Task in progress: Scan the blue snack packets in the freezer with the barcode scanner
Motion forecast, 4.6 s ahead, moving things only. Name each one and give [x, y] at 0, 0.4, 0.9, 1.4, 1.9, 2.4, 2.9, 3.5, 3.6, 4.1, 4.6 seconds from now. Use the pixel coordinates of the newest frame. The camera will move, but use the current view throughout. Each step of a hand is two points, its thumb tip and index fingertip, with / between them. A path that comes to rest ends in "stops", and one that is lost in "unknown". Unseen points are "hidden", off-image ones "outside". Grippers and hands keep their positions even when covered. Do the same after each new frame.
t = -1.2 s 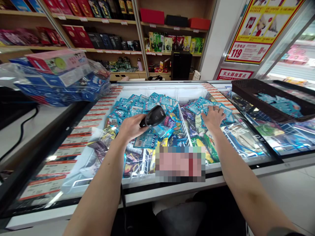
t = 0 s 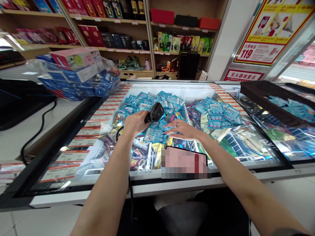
black barcode scanner: [156, 113] [156, 113] [158, 112] [169, 116] [169, 117] [170, 117] [170, 117] [171, 118] [170, 118] [171, 119] [180, 116]
blue snack packet: [156, 135] [169, 129] [186, 113] [191, 107] [192, 107] [191, 108] [192, 108] [192, 106] [191, 106] [218, 103] [220, 106]
left hand: [151, 121]/[150, 114] [151, 120]/[150, 114] [153, 119]/[152, 113] [160, 124]/[162, 116] [160, 124]/[162, 117] [161, 125]/[163, 117] [161, 125]/[163, 117] [161, 125]/[164, 118] [161, 125]/[164, 118] [162, 125]/[165, 117] [172, 122]/[175, 114]
right hand: [172, 137]/[167, 136] [177, 127]/[178, 122] [186, 117]/[192, 111] [193, 112]/[194, 108] [195, 111]/[196, 107] [194, 112]/[194, 108] [194, 111]/[194, 108] [194, 111]/[194, 107] [194, 111]/[195, 106] [218, 106]/[225, 101] [212, 111]/[211, 106]

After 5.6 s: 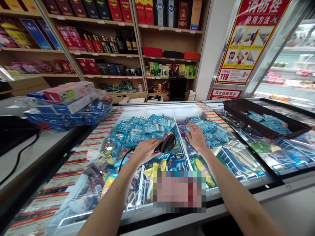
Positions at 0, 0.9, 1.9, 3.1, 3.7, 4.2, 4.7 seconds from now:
black barcode scanner: [167, 144] [160, 142] [160, 142] [166, 142] [162, 140] stops
blue snack packet: hidden [166, 129] [174, 128] [179, 128] [196, 128] [205, 128] [207, 128]
left hand: [159, 150]/[162, 142] [152, 149]/[154, 141] [152, 149]/[155, 141] [157, 150]/[159, 142] [155, 148]/[156, 141] stops
right hand: [188, 131]/[187, 125] [172, 130]/[170, 129] [179, 130]/[182, 126] [184, 130]/[186, 129] [203, 125]/[204, 123] [200, 127]/[199, 127] [180, 138]/[177, 135]

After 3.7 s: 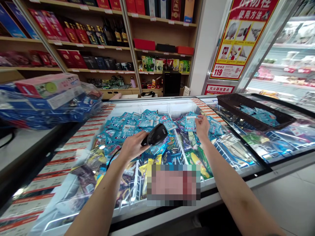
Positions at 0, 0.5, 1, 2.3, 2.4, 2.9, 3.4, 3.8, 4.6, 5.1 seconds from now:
blue snack packet: [190, 122] [199, 122] [201, 122] [201, 122] [201, 122] [201, 122] [201, 122] [201, 122] hidden hidden
blue snack packet: [170, 125] [170, 125] [171, 125] [177, 127] [177, 125] [179, 124] [178, 124] [178, 123] [190, 145] [190, 144]
right hand: [197, 119]/[198, 117] [194, 121]/[193, 122] [174, 133]/[171, 130] [183, 123]/[184, 121] [183, 122]/[185, 121] [185, 122]/[186, 121] [185, 121]/[186, 121] [185, 121]/[186, 121] [194, 121]/[195, 118] [185, 147]/[186, 136]

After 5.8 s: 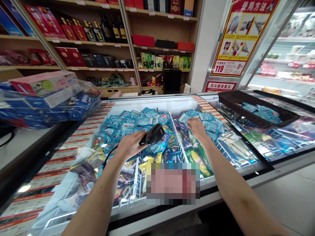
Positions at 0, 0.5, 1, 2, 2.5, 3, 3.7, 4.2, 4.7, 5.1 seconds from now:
black barcode scanner: [154, 134] [154, 133] [135, 133] [135, 135] [140, 137] [147, 138] [148, 138] [147, 137] [143, 135] [141, 133]
blue snack packet: hidden hidden hidden [153, 131] [160, 130] [168, 122] [168, 123] [170, 121] [192, 118] [189, 119]
left hand: [146, 143]/[147, 135] [145, 142]/[146, 134] [129, 142]/[129, 135] [126, 145]/[127, 137] [132, 147]/[133, 139] [138, 147]/[139, 139] [141, 147]/[141, 140] [139, 147]/[140, 138] [135, 145]/[136, 136] [134, 143]/[134, 135]
right hand: [188, 126]/[186, 125] [182, 125]/[182, 122] [176, 129]/[174, 125] [162, 132]/[161, 131] [163, 135]/[168, 123] [172, 126]/[175, 124] [171, 127]/[174, 126] [175, 125]/[179, 118] [189, 124]/[192, 117] [179, 126]/[178, 119]

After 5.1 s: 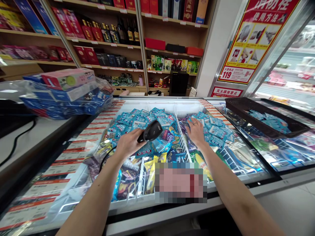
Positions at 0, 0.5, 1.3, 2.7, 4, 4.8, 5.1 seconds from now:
black barcode scanner: [152, 131] [149, 129] [151, 132] [161, 133] [163, 135] [157, 131] [153, 129]
blue snack packet: hidden hidden [171, 130] [185, 120] [184, 120] [201, 119] [212, 124]
left hand: [145, 140]/[145, 132] [144, 138]/[142, 131] [145, 140]/[145, 133] [155, 141]/[155, 134] [156, 143]/[155, 135] [151, 140]/[150, 132] [148, 138]/[146, 131]
right hand: [187, 127]/[187, 121] [167, 136]/[166, 125] [173, 131]/[174, 127] [189, 123]/[190, 122] [188, 123]/[190, 123] [205, 120]/[208, 118] [210, 121]/[214, 118]

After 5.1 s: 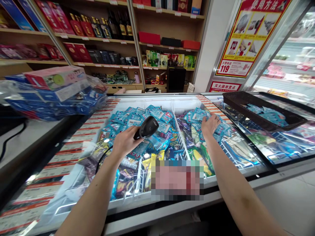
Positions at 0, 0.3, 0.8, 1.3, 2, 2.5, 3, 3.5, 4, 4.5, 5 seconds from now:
black barcode scanner: [148, 127] [148, 128] [148, 128] [149, 129] [151, 130] [153, 131] [154, 132] [155, 132] [155, 133] [156, 133] [143, 133]
blue snack packet: [208, 120] [213, 127] [213, 127] [213, 127] [213, 127] [213, 127] [213, 127] [213, 127] [213, 127] [213, 127] hidden
blue snack packet: hidden hidden [173, 123] [174, 123] [175, 123] [176, 121] [177, 120] [176, 120] [176, 121] [186, 117] [206, 119]
left hand: [143, 137]/[141, 130] [142, 137]/[141, 130] [142, 137]/[140, 130] [143, 138]/[142, 131] [146, 139]/[144, 132] [146, 140]/[146, 132] [147, 140]/[148, 133] [148, 140]/[148, 133] [148, 141]/[148, 133] [149, 141]/[150, 134] [138, 143]/[135, 136]
right hand: [206, 117]/[210, 114] [181, 124]/[180, 117] [174, 128]/[172, 128] [176, 128]/[177, 122] [177, 126]/[181, 122] [178, 126]/[182, 119] [181, 124]/[183, 119] [181, 124]/[183, 118] [182, 123]/[183, 118] [191, 119]/[191, 115] [204, 119]/[206, 115]

